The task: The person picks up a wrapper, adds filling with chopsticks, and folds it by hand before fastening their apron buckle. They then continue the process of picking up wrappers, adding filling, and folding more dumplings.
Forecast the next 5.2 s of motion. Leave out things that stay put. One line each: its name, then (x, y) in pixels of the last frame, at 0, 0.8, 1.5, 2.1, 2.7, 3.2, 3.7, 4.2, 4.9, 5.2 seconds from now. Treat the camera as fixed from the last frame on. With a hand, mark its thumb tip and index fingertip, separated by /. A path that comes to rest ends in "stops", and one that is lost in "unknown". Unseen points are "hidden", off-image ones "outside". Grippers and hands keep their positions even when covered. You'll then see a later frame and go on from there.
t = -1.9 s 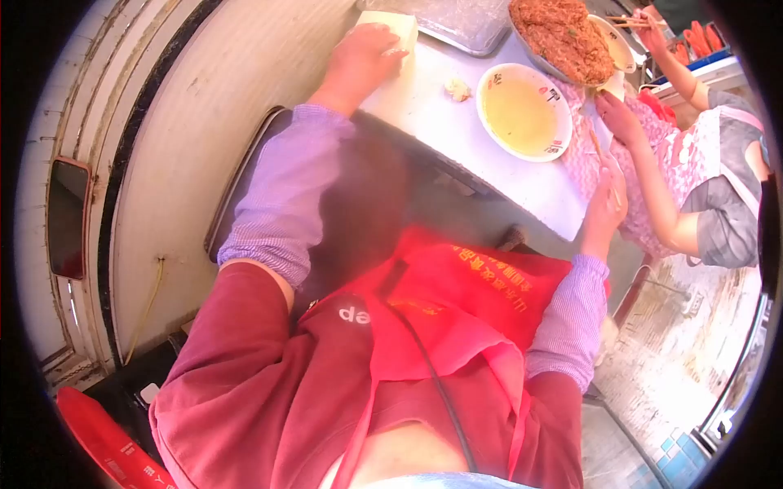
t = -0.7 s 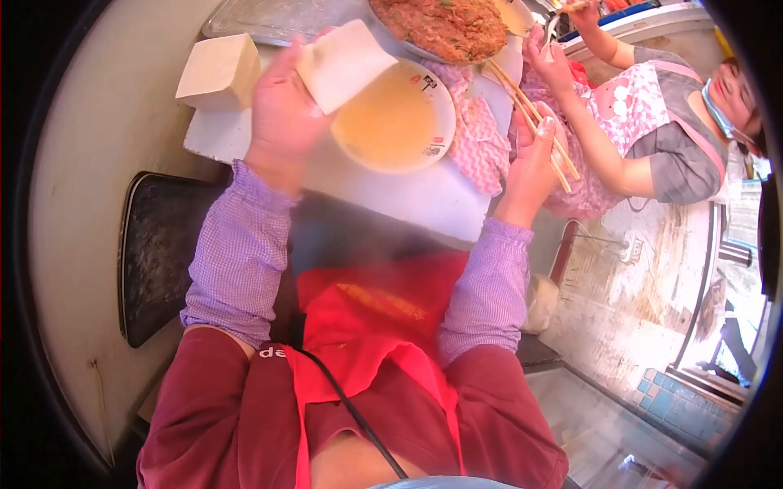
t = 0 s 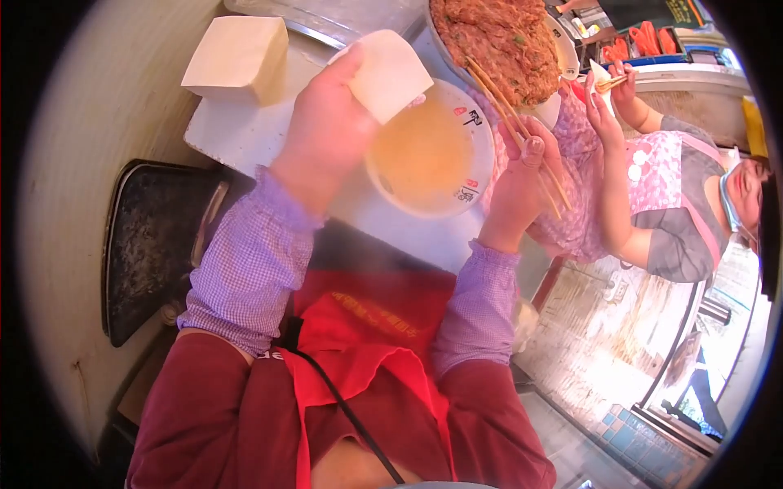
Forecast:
wooden chopsticks: (519, 132) (490, 167) (501, 172) (492, 140) (472, 185) (504, 207) (579, 177) (561, 165) (541, 153) (522, 159)
square dumpling wrapper: (387, 76) (395, 65) (400, 90) (414, 100) (409, 100) (442, 153) (390, 65) (345, 2) stops
square dumpling wrapper: hidden hidden hidden hidden hidden hidden hidden (259, 25) (356, 57) (409, 99)
left hand: (373, 56)/(392, 48) (368, 55)/(384, 48) (375, 64)/(418, 55) (431, 119)/(458, 87) (380, 56)/(437, 54) (462, 148)/(464, 150) outside (251, 48)/(248, 38) (306, 11)/(372, 14) (394, 73)/(429, 77)
right hand: (539, 140)/(526, 121) (510, 175)/(498, 157) (536, 179)/(522, 161) (539, 161)/(522, 136) (425, 153)/(429, 145) (466, 159)/(486, 151) (635, 203)/(606, 154) (583, 171)/(577, 155) (559, 154)/(551, 138) (544, 158)/(537, 141)

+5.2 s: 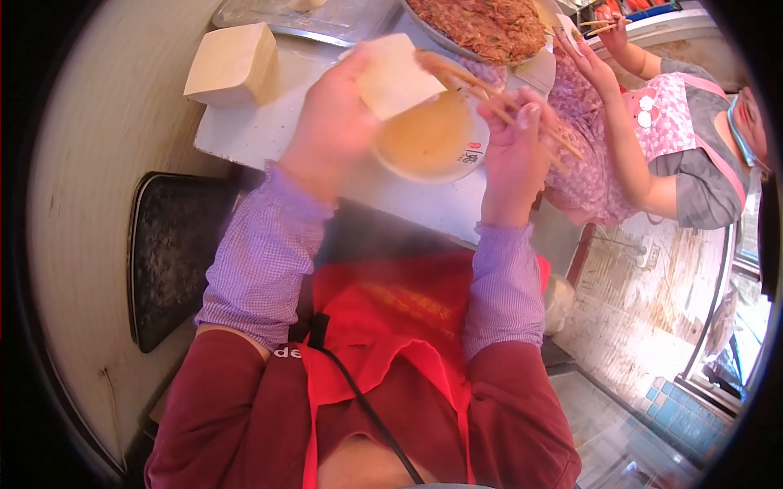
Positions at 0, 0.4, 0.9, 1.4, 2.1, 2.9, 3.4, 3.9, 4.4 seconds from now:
wooden chopsticks: (511, 110) (501, 142) (493, 128) (495, 119) (543, 153) (497, 157) (539, 118) (553, 113) (535, 106)
square dumpling wrapper: (394, 76) (366, 57) (380, 66) (391, 87) (392, 75) (419, 107) (302, 8) (303, 16) (303, 16)
square dumpling wrapper: hidden hidden hidden hidden hidden hidden hidden (240, 41) (306, 31)
left hand: (367, 51)/(405, 50) (333, 46)/(348, 37) (351, 46)/(384, 38) (392, 62)/(417, 51) (384, 49)/(421, 33) (430, 100)/(441, 96) (274, 16)/outside (242, 60)/(238, 50) (249, 18)/(275, 5)
right hand: (534, 105)/(523, 90) (506, 123)/(496, 112) (519, 120)/(505, 106) (537, 116)/(523, 91) (557, 119)/(518, 115) (441, 111)/(462, 96) (593, 114)/(547, 79) (577, 119)/(568, 106) (556, 108)/(549, 95)

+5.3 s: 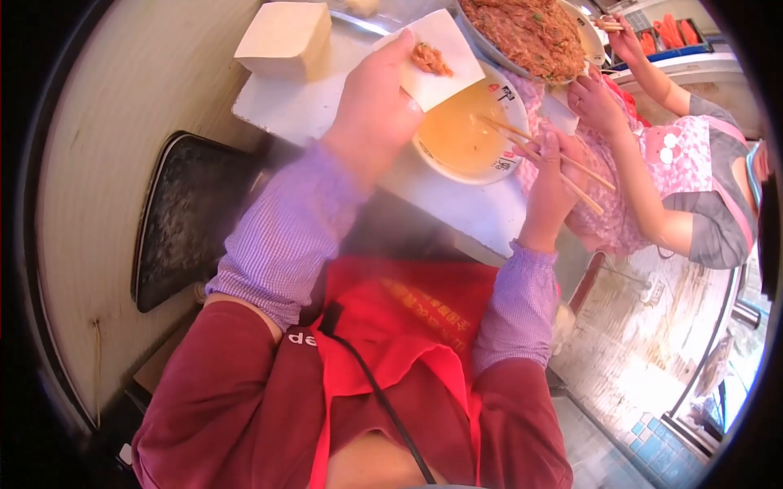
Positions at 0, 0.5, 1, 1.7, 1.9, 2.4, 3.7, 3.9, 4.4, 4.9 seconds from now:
wooden chopsticks: (546, 159) (549, 153) (544, 122) (506, 121) (524, 123) (610, 205) hidden hidden hidden hidden
square dumpling wrapper: (431, 60) (434, 68) (446, 87) (445, 60) (461, 79) (434, 85) outside stops
pink checkered cloth: (530, 110) (530, 110) (530, 110) (530, 110) (530, 110) (530, 110) (552, 163) (551, 160) (552, 200) (550, 243)
left hand: (402, 41)/(424, 38) (421, 46)/(444, 43) (469, 85)/(486, 63) outside/(463, 6) (468, 41)/(482, 49) (435, 67)/(442, 78) (557, 189)/(564, 171) (544, 192)/(554, 187) (269, 383)/(309, 391) (206, 329)/(206, 323)
right hand: (549, 136)/(538, 129) (557, 135)/(546, 123) (571, 116)/(556, 99) (455, 77)/(463, 75) (472, 75)/(484, 63) (660, 206)/(618, 139) (569, 190)/(561, 184) (569, 189)/(558, 191) (590, 326)/(595, 321) unknown

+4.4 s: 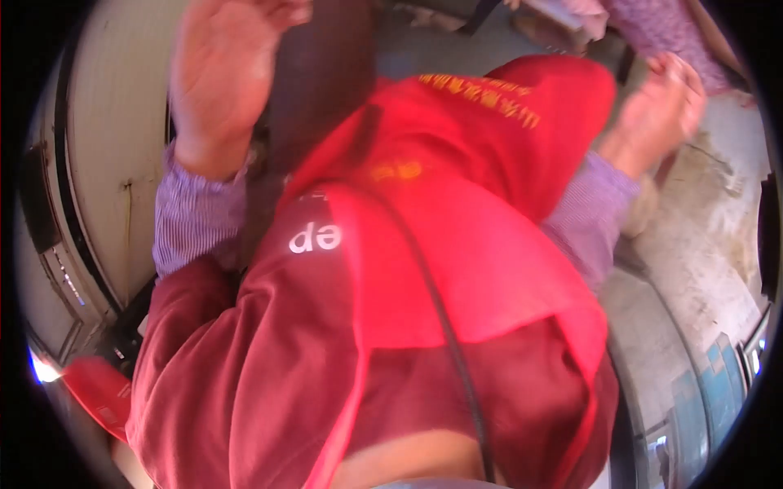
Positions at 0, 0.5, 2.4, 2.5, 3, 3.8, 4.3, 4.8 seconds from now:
left hand: outside (233, 151)/(235, 147) (586, 43)/(583, 36) (501, 27)/(499, 19) (288, 92)/(289, 74) (358, 110)/(354, 92) (353, 115)/(351, 103) (384, 97)/(393, 84)

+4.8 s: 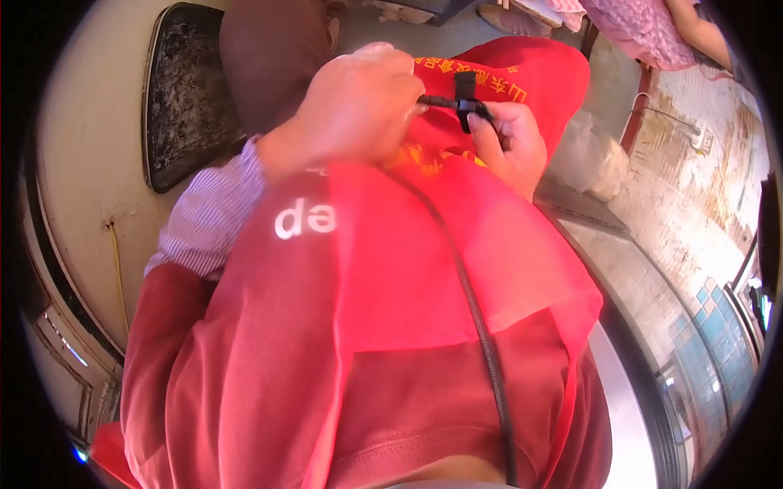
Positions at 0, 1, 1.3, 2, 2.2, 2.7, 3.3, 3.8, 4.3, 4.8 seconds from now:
left hand: (405, 104)/(415, 92) (316, 104)/(321, 96) (328, 117)/(338, 109) (360, 131)/(361, 129) (363, 128)/(359, 124) (354, 124)/(353, 126) (335, 129)/(332, 133) (327, 129)/(325, 134) (290, 146)/(299, 131) (281, 138)/(281, 131)
right hand: (469, 120)/(482, 110) (404, 89)/(391, 79) (398, 97)/(388, 78) (400, 105)/(387, 90) (400, 101)/(386, 86) (401, 103)/(385, 91) (355, 139)/(351, 107) (356, 139)/(355, 109) (365, 109)/(364, 97) (357, 121)/(356, 106)

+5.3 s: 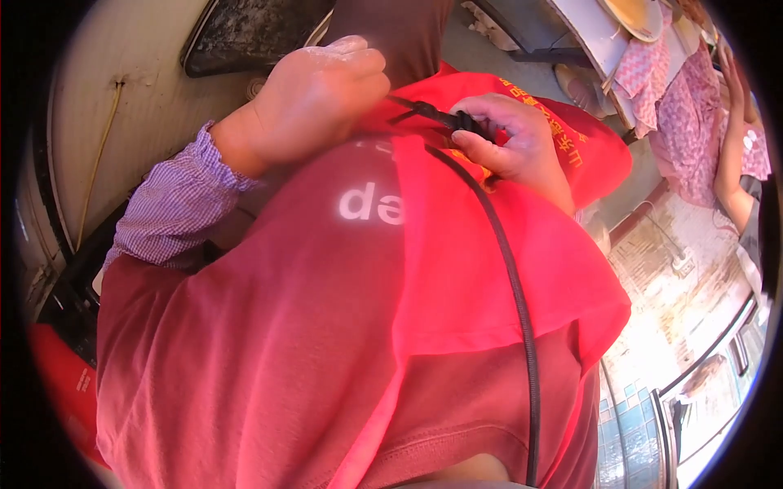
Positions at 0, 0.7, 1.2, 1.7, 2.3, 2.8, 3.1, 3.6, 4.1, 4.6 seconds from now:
wooden chopsticks: hidden hidden hidden hidden hidden hidden (634, 84) (705, 110) (699, 127) hidden
left hand: (363, 100)/(365, 91) (393, 48)/(420, 33) (451, 62)/(452, 57) (478, 102)/(469, 93) (417, 89)/(409, 83) unknown
right hand: (460, 135)/(465, 121) (454, 130)/(460, 104) (518, 114)/(510, 107) (514, 117)/(507, 103) (505, 136)/(507, 112) (615, 106)/(623, 78) (615, 91)/(620, 69) (719, 125)/(720, 121) (699, 117)/(694, 115) unknown

